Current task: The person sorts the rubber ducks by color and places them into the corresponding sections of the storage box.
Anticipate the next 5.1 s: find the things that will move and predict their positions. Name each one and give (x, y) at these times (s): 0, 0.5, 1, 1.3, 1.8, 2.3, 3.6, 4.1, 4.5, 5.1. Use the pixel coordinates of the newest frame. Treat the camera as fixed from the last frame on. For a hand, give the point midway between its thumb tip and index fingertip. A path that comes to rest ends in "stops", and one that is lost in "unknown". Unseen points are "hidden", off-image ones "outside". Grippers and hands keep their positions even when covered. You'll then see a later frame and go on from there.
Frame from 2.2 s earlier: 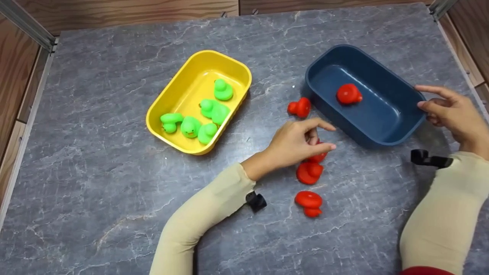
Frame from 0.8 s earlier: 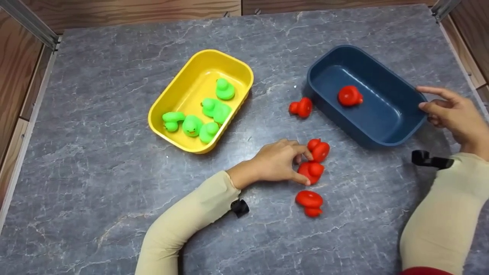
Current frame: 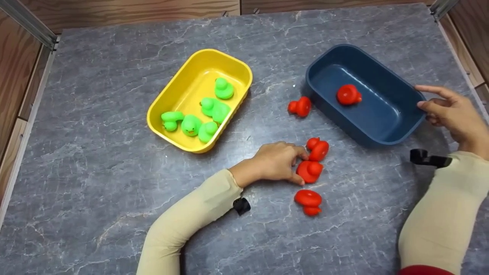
red rubber duck: (309, 171) (309, 172) (315, 168) (319, 164) (332, 158) (350, 146) (374, 111) (385, 97) (382, 95) (388, 100)
left hand: (311, 174) (310, 174) (314, 173) (319, 170) (331, 164) (346, 152) (371, 121) (383, 108) (381, 106) (387, 110)

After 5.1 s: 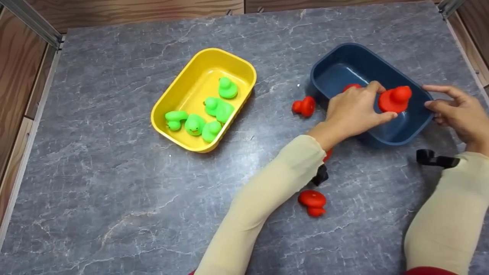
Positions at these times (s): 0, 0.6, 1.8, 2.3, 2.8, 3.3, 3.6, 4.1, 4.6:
red rubber duck: (395, 100) (359, 111) stops
red rubber duck: (328, 154) (328, 154) (328, 154) (328, 154) (328, 154) (328, 154) (328, 154) (317, 149) (317, 149)
left hand: (393, 110) (391, 109) (371, 139) (357, 143) (342, 147) (334, 150) (329, 150) (326, 153) (325, 154)

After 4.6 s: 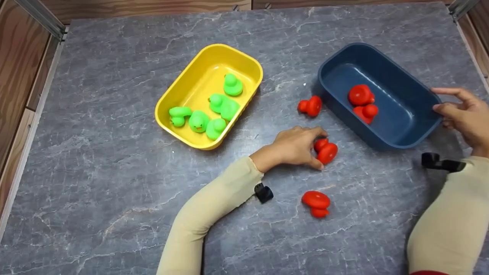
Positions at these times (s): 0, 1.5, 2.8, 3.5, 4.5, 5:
red rubber duck: (326, 150) (333, 149) (355, 119) (376, 103) (378, 95) (386, 106)
left hand: (329, 155) (335, 155) (359, 128) (379, 112) (382, 102) (388, 113)

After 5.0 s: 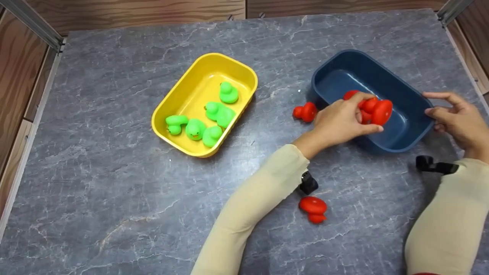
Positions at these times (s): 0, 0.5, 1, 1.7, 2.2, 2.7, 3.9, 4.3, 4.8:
red rubber duck: (378, 111) (374, 121) (392, 136) stops
left hand: (381, 118) (383, 125) (381, 128) (371, 158) (351, 179) (336, 194) (317, 210) (315, 210) (319, 208)

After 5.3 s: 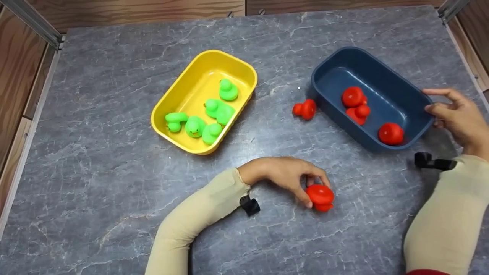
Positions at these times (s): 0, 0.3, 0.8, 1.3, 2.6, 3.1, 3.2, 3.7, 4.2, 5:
red rubber duck: (320, 197) (326, 190) (343, 167) (351, 154) (365, 109) (375, 105) (377, 106) (382, 112) (376, 133) (376, 133)
left hand: (325, 201) (331, 194) (347, 173) (355, 160) (369, 117) (379, 113) (382, 113) (385, 119) (374, 120) (333, 112)

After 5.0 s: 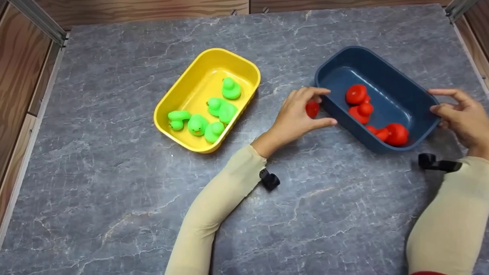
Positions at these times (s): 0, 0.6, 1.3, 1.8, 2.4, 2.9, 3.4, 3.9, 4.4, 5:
red rubber duck: (311, 108) (311, 108) (308, 108) (308, 109) (309, 108) (311, 110) (317, 113) (328, 112) (341, 105) (359, 92)
left hand: (336, 112) (321, 110) (317, 112) (317, 115) (316, 116) (318, 117) (325, 121) (334, 120) (348, 114) (365, 101)

